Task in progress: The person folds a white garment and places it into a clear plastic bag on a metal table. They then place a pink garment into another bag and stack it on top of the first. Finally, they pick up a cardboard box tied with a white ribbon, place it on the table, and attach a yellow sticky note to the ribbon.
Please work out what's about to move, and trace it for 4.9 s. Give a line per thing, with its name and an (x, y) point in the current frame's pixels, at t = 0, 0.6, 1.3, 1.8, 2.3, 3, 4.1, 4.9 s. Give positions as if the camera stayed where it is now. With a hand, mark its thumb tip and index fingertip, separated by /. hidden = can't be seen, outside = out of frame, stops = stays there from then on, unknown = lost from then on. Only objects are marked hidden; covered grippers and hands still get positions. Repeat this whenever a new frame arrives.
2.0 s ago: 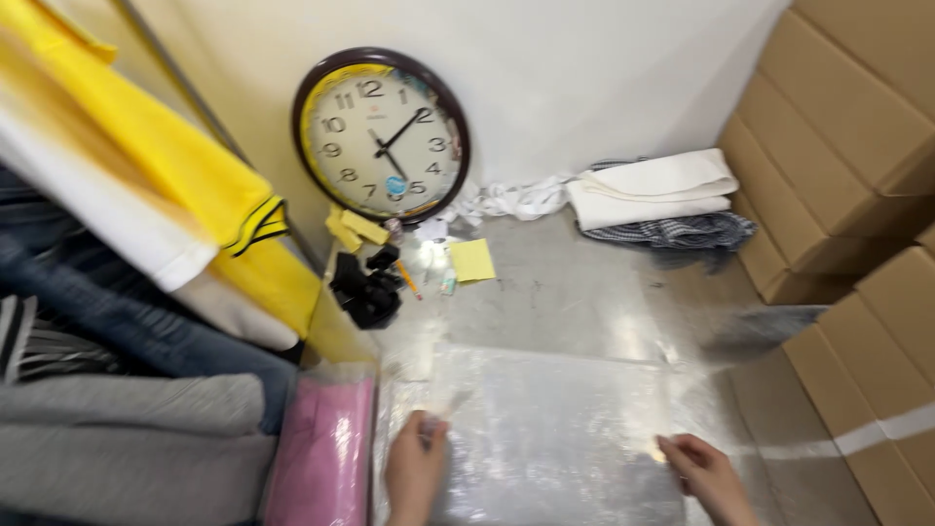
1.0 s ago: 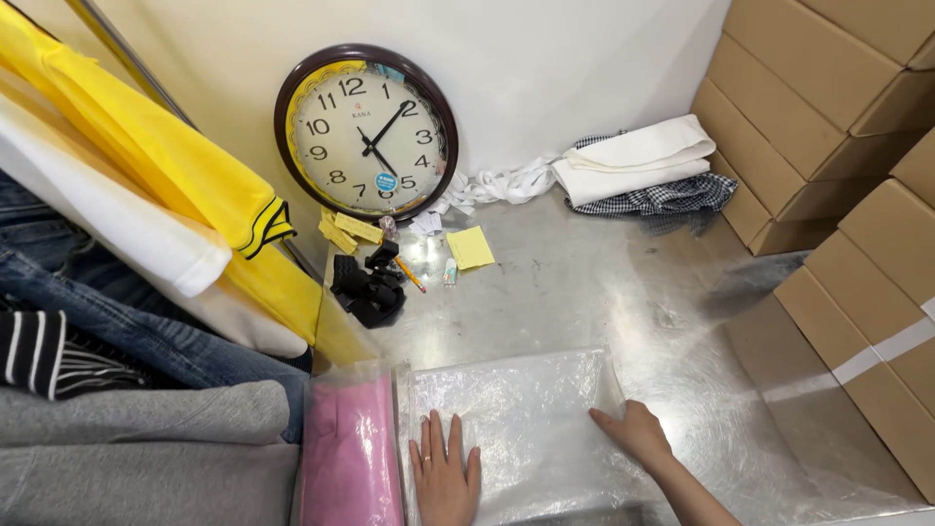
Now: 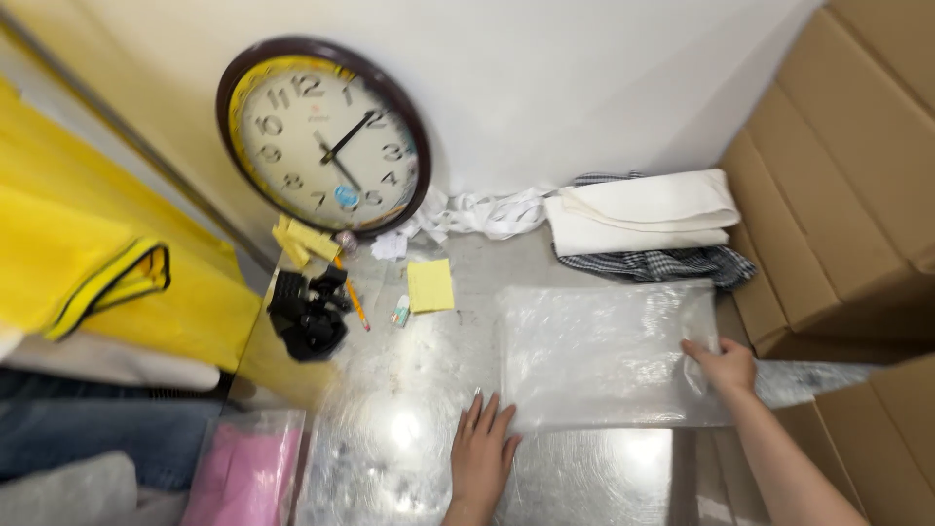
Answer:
clear plastic bag: (248, 468) outside (357, 509) (484, 523) (505, 519) (506, 519) outside outside
folded pink garment: (244, 476) outside (352, 508) outside (477, 525) outside (363, 525) outside
left hand: (517, 433)/(513, 407) (332, 496)/(316, 472) outside/(294, 505) outside outside (376, 511)/(361, 491) (398, 516)/(402, 498) outside
right hand: (683, 342)/(706, 347) (506, 445)/(503, 427) outside/(360, 516) (524, 505)/(504, 487) (518, 479)/(533, 510) (527, 459)/(512, 477) (578, 520)/(574, 524) outside

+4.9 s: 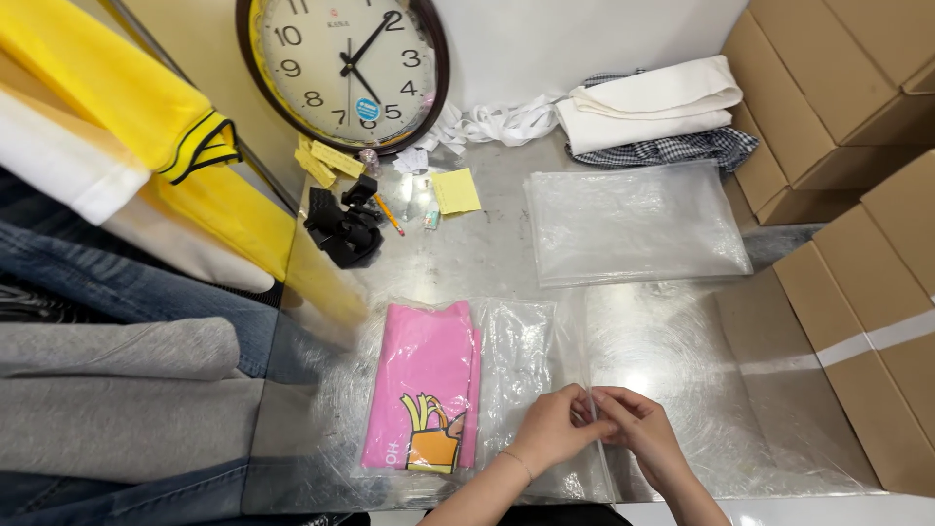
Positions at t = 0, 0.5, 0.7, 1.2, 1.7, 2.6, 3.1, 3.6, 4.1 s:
clear plastic bag: (486, 397) (485, 400) (488, 399) (494, 399) (500, 392) (460, 410) (426, 394) (403, 352) (395, 327)
folded pink garment: (424, 387) (424, 387) (424, 387) (424, 387) (424, 387) (418, 416) (525, 399) (683, 313) (667, 77)
left hand: (613, 429)/(589, 418) (605, 424)/(596, 424) (610, 420)/(590, 427) (597, 403)/(601, 420) (609, 407)/(609, 413) (370, 411)/(372, 445) (291, 376)/(311, 376) (333, 341)/(304, 323) (487, 342)/(454, 313)
right hand: (595, 397)/(589, 397) (594, 398)/(590, 397) (597, 394)/(591, 396) (602, 393)/(594, 395) (610, 404)/(599, 385) (412, 427)/(417, 427) (559, 423)/(549, 421) (700, 332)/(709, 331) (652, 91)/(657, 85)

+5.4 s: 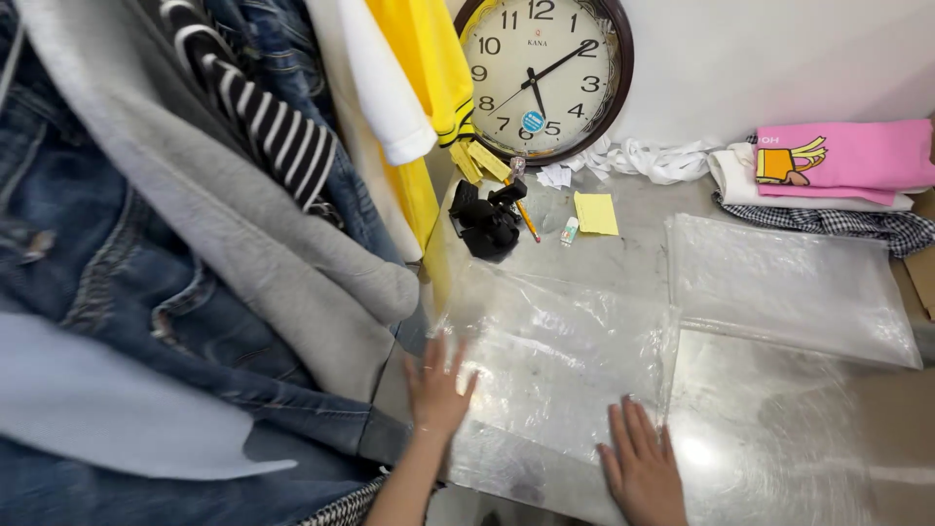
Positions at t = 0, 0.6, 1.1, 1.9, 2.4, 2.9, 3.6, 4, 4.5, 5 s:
clear plastic bag: (555, 373) (551, 418) (563, 388) (571, 429) (612, 421) (612, 426) (616, 431) (622, 427) (710, 460) (838, 313)
left hand: (481, 373)/(468, 338) (555, 406)/(538, 371) (491, 339)/(476, 306) (543, 423)/(527, 423) (659, 475)/(658, 469) (594, 403)/(590, 358) (565, 515)/(562, 448) (591, 498)/(587, 466) (726, 525)/(690, 469) (716, 312)/(709, 320)
right hand: (600, 445)/(613, 400) (655, 418)/(664, 388) (649, 381)/(655, 344) (575, 437)/(555, 434) (667, 445)/(664, 464) (657, 456)/(691, 456) (572, 378)/(567, 342) (652, 446)/(647, 499) (782, 514)/(762, 499) outside

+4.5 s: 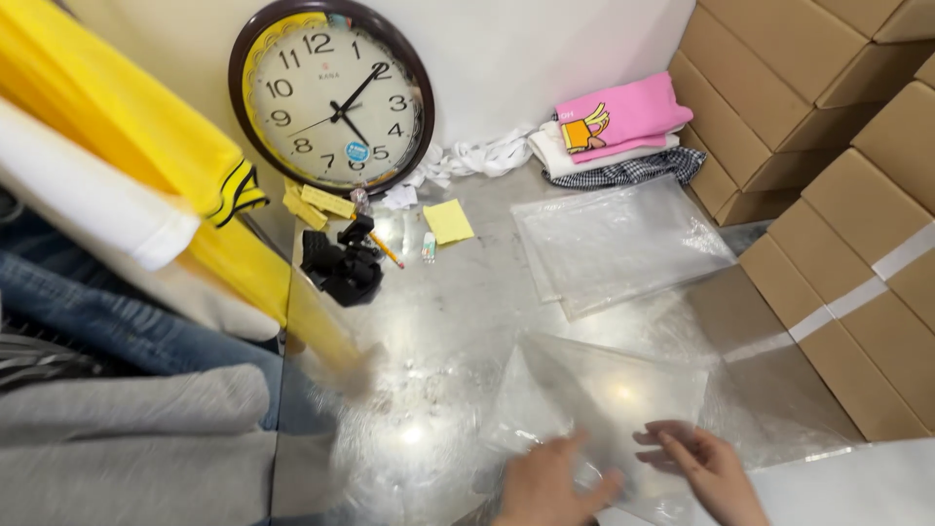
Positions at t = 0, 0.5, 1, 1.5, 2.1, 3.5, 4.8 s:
clear plastic bag: (619, 244) (619, 244) (619, 244) (611, 242) (614, 246) (394, 326) hidden
clear plastic bag: (599, 416) (651, 247) (614, 242) (608, 234) (612, 243) (394, 316) hidden
left hand: (621, 476)/(587, 432) (567, 281)/(564, 289) (558, 261)/(548, 262) (542, 240)/(536, 239) (550, 263)/(542, 274) (381, 352)/(344, 312) outside
right hand: (662, 437)/(647, 430) (719, 217)/(709, 226) (667, 238)/(681, 241) (666, 228)/(671, 223) (663, 238)/(695, 236) (540, 320)/(551, 297) outside

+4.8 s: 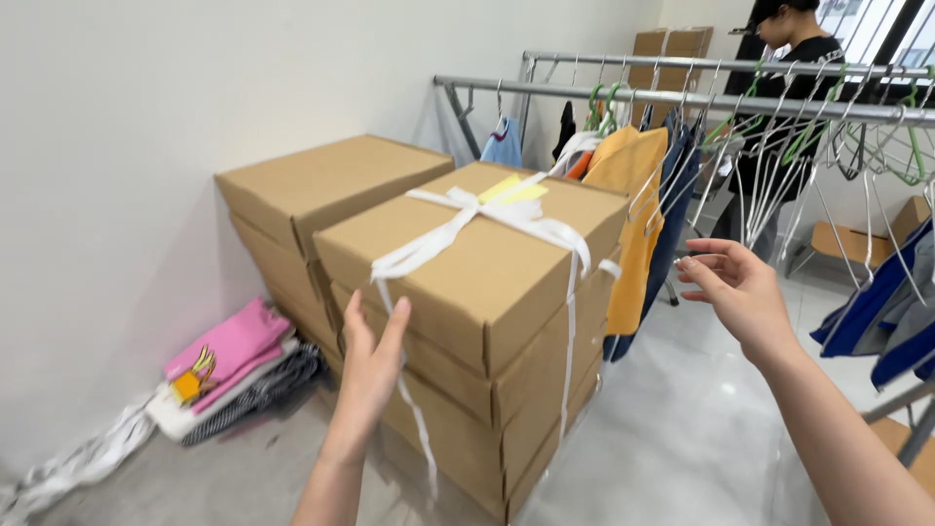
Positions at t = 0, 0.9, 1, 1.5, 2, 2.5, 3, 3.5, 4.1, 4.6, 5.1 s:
cardboard box tied with ribbon: (475, 256) (509, 243) (516, 248) (361, 356) outside outside outside outside stops
white ribbon: (479, 209) (478, 207) (483, 214) (285, 323) outside outside outside stops
yellow sticky note with writing: (513, 190) (513, 190) (513, 190) (513, 190) (513, 190) (513, 190) (322, 508) (293, 475) outside outside outside
left hand: (401, 303)/(355, 293) (435, 316)/(390, 289) (451, 333)/(388, 305) outside outside outside outside outside outside outside outside
right hand: (687, 264)/(686, 249) (603, 196)/(596, 201) (612, 199)/(599, 199) (562, 272)/(532, 233) (380, 488)/(366, 470) (437, 495)/(433, 481) (348, 468)/(352, 452) (333, 455)/(335, 457) outside outside outside

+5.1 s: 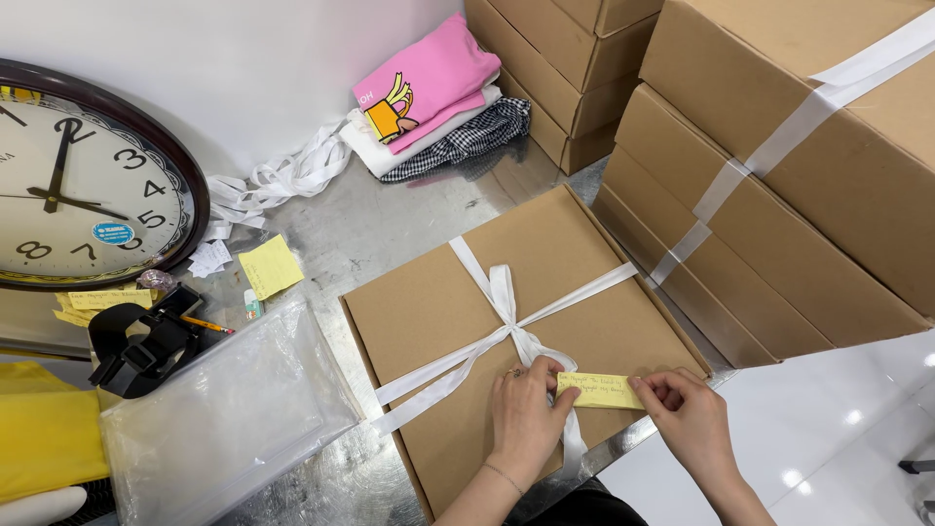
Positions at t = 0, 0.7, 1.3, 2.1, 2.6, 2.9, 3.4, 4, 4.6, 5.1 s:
white ribbon: (513, 327) (513, 327) (513, 327) (513, 327) (513, 327) (513, 327) (513, 327) (511, 329) (484, 338) (480, 356)
yellow sticky note with writing: (599, 390) (604, 392) (594, 399) (594, 412) (594, 422) (399, 347) (263, 267) stops
left hand: (573, 391)/(561, 377) (595, 408)/(611, 395) (575, 441)/(575, 395) (558, 440)/(561, 404) (486, 440)/(493, 367) (354, 351)/(356, 340) (242, 291)/(248, 289) (507, 358)/(494, 345) (286, 413)/(301, 412) (427, 361)/(433, 352)
right hand: (634, 384)/(637, 397) (632, 385)/(660, 357) (640, 393)/(632, 369) (633, 392)/(635, 372) (613, 415)/(632, 398) (404, 327)/(402, 306) (479, 319)/(475, 311) (538, 339)/(539, 336) (537, 328)/(537, 340) (494, 357)/(489, 351)

